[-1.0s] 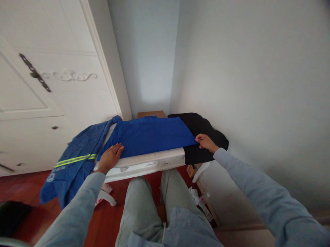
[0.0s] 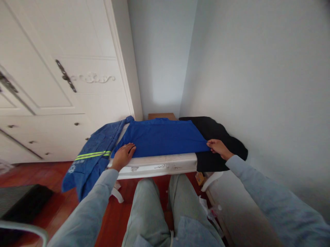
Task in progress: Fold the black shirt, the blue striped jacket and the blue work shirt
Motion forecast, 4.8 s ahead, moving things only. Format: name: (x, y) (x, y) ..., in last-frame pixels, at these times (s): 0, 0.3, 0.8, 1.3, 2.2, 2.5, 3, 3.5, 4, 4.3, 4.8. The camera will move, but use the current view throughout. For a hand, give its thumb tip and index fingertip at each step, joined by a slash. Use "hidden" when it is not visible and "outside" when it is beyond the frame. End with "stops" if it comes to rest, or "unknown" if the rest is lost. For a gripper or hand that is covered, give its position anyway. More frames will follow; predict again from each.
left hand: (135, 148)/(135, 146) (136, 149)/(136, 145) (137, 150)/(136, 144) (140, 143)/(138, 141) unknown
right hand: (206, 143)/(206, 145) (188, 139)/(186, 135) (171, 149)/(170, 142) (162, 142)/(164, 135) (169, 128)/(171, 124) (179, 126)/(181, 123) (182, 125)/(187, 123) stops

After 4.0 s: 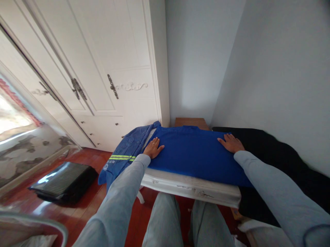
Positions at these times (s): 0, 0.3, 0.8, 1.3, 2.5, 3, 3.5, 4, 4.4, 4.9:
plain blue shirt: (189, 152) (189, 152) (189, 152) (189, 152) (189, 152) (189, 165) (189, 167) stops
left hand: (163, 145)/(158, 139) (162, 143)/(156, 138) (162, 143)/(155, 138) (162, 143)/(155, 138) (170, 145)/(164, 138) (175, 172)/(170, 160) (170, 137)/(169, 134) (167, 137)/(167, 134) (166, 133)/(166, 133) (167, 133)/(165, 135)
right hand: (218, 138)/(224, 135) (218, 138)/(224, 135) (218, 138)/(224, 135) (218, 138)/(223, 135) (193, 155)/(192, 145) (189, 183)/(186, 167) (208, 140)/(205, 135) (211, 137)/(208, 137) (213, 132)/(209, 133) (209, 134)/(206, 135)

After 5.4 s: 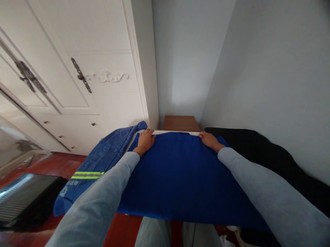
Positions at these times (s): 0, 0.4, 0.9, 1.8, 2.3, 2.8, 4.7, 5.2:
plain blue shirt: (179, 175) (179, 170) (179, 170) (179, 170) (179, 170) (179, 170) (177, 167) (245, 182)
left hand: (155, 136)/(154, 132) (153, 184)/(158, 165) (125, 199)/(128, 177) (129, 206)/(128, 182) (128, 203)/(128, 181) (135, 211)/(134, 207) (125, 176)/(116, 170) (173, 146)/(170, 140)
right hand: (200, 136)/(198, 138) (193, 162)/(187, 152) (211, 163)/(210, 153) (142, 146)/(145, 143) (147, 180)/(145, 170) outside/(199, 236) (216, 137)/(217, 135) outside

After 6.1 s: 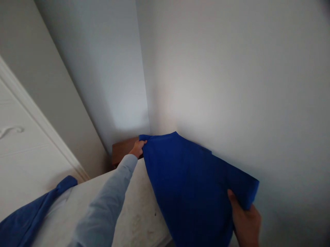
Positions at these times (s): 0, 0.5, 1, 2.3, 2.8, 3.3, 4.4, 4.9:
plain blue shirt: (188, 189) (186, 186) (188, 187) (172, 221) stops
blue work shirt with reflective stripe: (26, 221) (26, 221) (26, 221) hidden outside outside outside outside
left hand: (149, 141)/(148, 139) (145, 150)/(143, 148) (157, 160)/(154, 154) outside outside outside outside outside
right hand: (226, 189)/(228, 194) (218, 192)/(219, 194) (229, 203)/(236, 201) unknown

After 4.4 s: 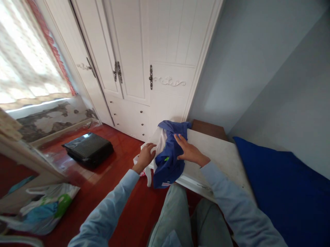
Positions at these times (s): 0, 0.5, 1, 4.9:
blue work shirt with reflective stripe: (170, 155) (180, 141) (311, 142) (310, 193)
left hand: (155, 150)/(156, 145) (168, 154)/(170, 148) (164, 149)/(160, 146) (178, 132)/(174, 131)
right hand: (178, 158)/(175, 135) (198, 126)/(196, 123) outside unknown

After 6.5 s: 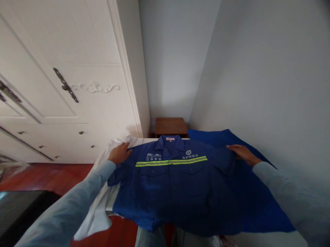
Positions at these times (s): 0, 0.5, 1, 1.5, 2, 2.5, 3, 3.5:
left hand: (130, 150)/(129, 145) (115, 155)/(110, 159) (116, 152)/(110, 151) (162, 164)/(157, 154) stops
right hand: (226, 148)/(227, 150) (230, 160)/(234, 162) unknown

